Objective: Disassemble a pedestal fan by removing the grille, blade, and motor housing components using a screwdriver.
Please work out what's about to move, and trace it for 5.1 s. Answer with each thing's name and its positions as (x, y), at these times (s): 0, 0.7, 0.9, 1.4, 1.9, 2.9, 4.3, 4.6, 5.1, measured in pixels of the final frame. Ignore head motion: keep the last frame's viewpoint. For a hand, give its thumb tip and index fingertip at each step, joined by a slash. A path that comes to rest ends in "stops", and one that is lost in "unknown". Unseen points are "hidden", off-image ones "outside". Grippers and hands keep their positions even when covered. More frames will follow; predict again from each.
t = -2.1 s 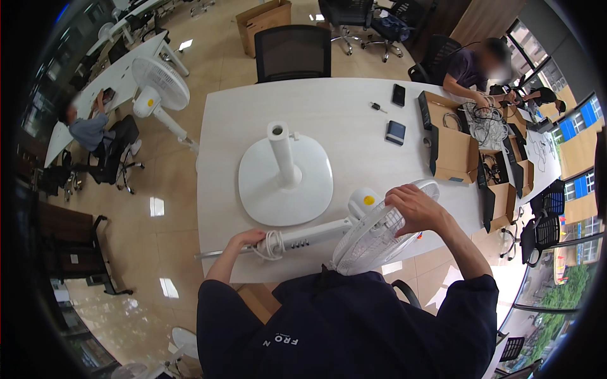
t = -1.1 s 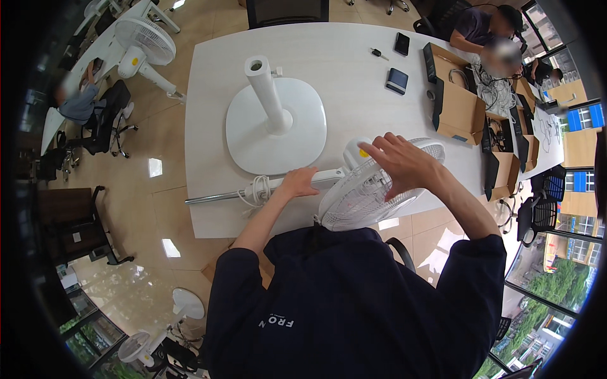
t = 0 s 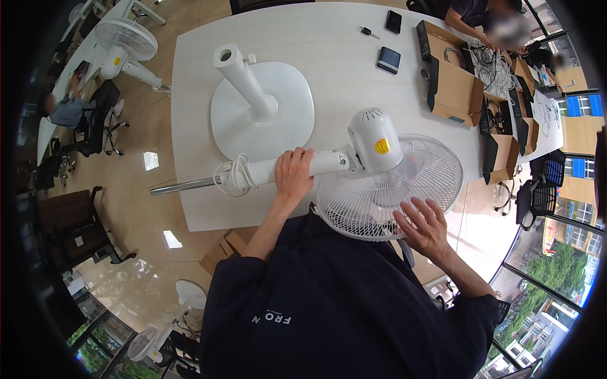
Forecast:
white fan head with motor and control column: (347, 160) (342, 157) (342, 156) (346, 157) (357, 151) (354, 152) stops
chrome extension pole: (184, 186) (188, 186) (185, 188) (189, 200) (196, 201) (195, 197) (190, 186) (194, 184) (194, 190)
white front fan grille: (391, 192) (382, 174) (375, 164) (367, 154) (369, 146) (364, 149) stops
left hand: (308, 169)/(311, 153) (303, 169)/(305, 150) (303, 169)/(305, 154) (307, 168)/(310, 155) (319, 166)/(323, 147) (259, 182)/(251, 179) (253, 177)/(250, 170) (257, 170)/(250, 169) (259, 170)/(248, 165)
right hand: (403, 230)/(394, 214) (395, 220)/(380, 205) (386, 213)/(376, 200) (378, 205)/(368, 189) (365, 201)/(370, 171) (283, 187)/(277, 158) (283, 181)/(277, 151) stops

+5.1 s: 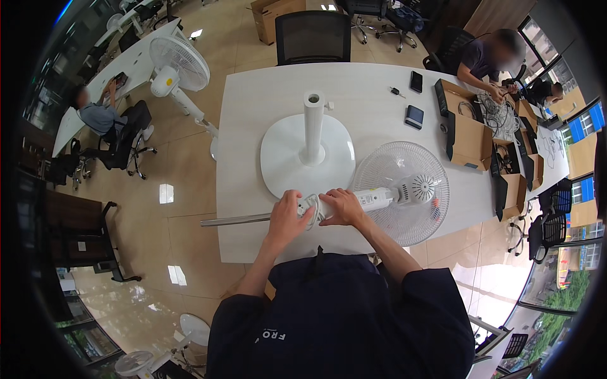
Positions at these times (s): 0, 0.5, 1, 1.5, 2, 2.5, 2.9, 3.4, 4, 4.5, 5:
left hand: (311, 206)/(301, 201) outside (342, 229)/(351, 212) (309, 216)/(306, 204) (311, 221)/(308, 206) (310, 221)/(306, 207) (309, 218)/(307, 208) (312, 221)/(308, 206) stops

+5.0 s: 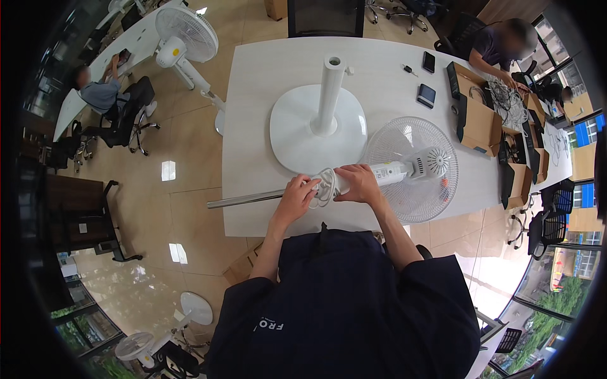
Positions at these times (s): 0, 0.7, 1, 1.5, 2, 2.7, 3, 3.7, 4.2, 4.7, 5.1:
chrome extension pole: (248, 199) (250, 200) (250, 200) (250, 201) (250, 201) (252, 198) (253, 203) (253, 208) (239, 212) (245, 200) (241, 210)
left hand: (318, 195)/(316, 180) (322, 193)/(315, 182) (322, 195)/(316, 185) (322, 195)/(316, 182) (322, 190)/(314, 180) (305, 194)/(298, 176) (305, 198)/(297, 182) (310, 207)/(296, 199) (287, 211)/(270, 205) (300, 204)/(277, 202) (276, 215)/(270, 208)

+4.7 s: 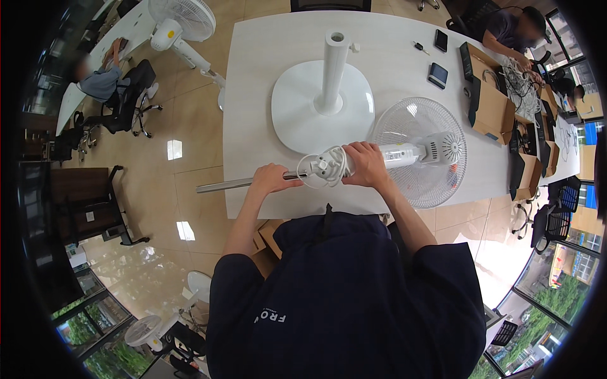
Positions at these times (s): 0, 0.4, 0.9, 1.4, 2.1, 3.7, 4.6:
white fan head with motor and control column: (417, 153) (417, 153) (415, 154) (415, 156) (416, 155) (394, 152) (410, 154)
chrome extension pole: (249, 182) (246, 190) (290, 117) (254, 151) (267, 140) (270, 133) (270, 133)
white front fan grille: (419, 153) (419, 152) (420, 152) (420, 151) (415, 146) (413, 156) (452, 180)
left hand: (304, 186)/(281, 184) (281, 195)/(274, 188) (288, 129)/(278, 127) (248, 122)/(243, 121) (267, 119)/(259, 111) (371, 162)/(385, 139) (377, 172)/(379, 153)
right hand: (346, 177)/(344, 149) (343, 180)/(342, 150) (340, 182)/(338, 152) (340, 187)/(339, 158) (350, 193)/(346, 163) (442, 188)/(432, 183) (502, 164)/(493, 166)

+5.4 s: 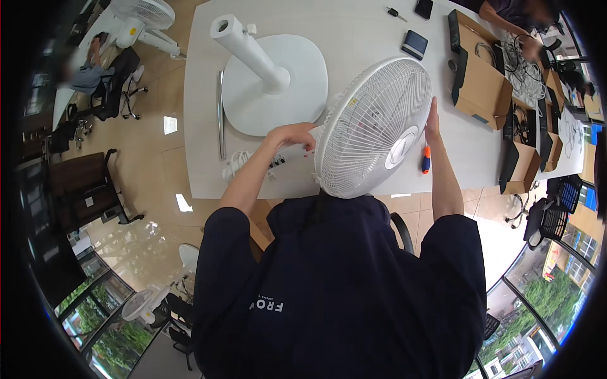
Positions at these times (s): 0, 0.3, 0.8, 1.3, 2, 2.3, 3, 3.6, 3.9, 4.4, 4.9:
white front fan grille: (381, 131) (380, 135) (376, 136) (370, 137) (367, 136) (365, 137) (372, 138) (376, 139) (375, 140) (375, 138) (379, 135)
left hand: (312, 149)/(320, 145) (313, 147)/(317, 147) (313, 144)/(318, 138) (314, 179)/(293, 163) (321, 176)/(295, 168) (317, 179)/(292, 169) (331, 178)/(307, 173) (319, 176)/(318, 173) (320, 181)/(319, 179) (317, 183)/(318, 177) (312, 187)/(315, 177)
right hand: (434, 98)/(419, 96) (436, 110)/(421, 106) (437, 114)/(425, 108) (439, 122)/(433, 118) (439, 120)/(429, 114) (438, 123)/(422, 119) (315, 145)/(315, 135) (317, 149)/(324, 147) (317, 152)/(324, 151) (316, 182)/(313, 176) (315, 191)/(312, 186)

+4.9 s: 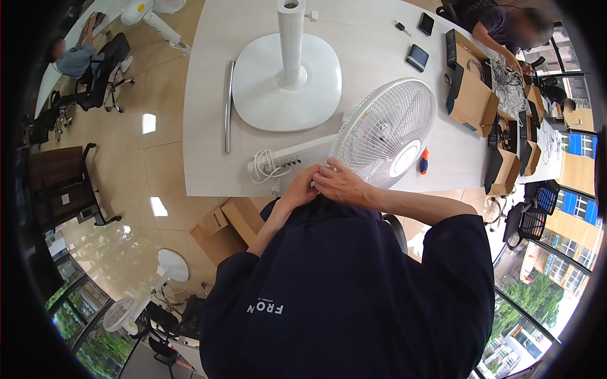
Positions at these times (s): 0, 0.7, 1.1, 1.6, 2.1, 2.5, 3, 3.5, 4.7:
white front fan grille: (389, 136) (389, 136) (388, 134) (380, 141) (366, 142) (365, 141) (366, 142) (366, 142) (379, 153)
left hand: (320, 185)/(325, 175) (319, 183)/(326, 171) (321, 181)/(326, 170) (317, 174)/(315, 170) (295, 163)/(297, 163) (327, 155)/(298, 143) (330, 158)/(298, 146) (332, 156)/(300, 148) (357, 176)/(330, 163)
right hand: (326, 188)/(323, 184) (325, 191)/(326, 186) (327, 190)/(325, 184) (426, 93)/(429, 85) (419, 134)/(409, 131) (422, 134)/(411, 133) (422, 135)/(411, 133) (425, 137)/(415, 132) (426, 140)/(418, 131)

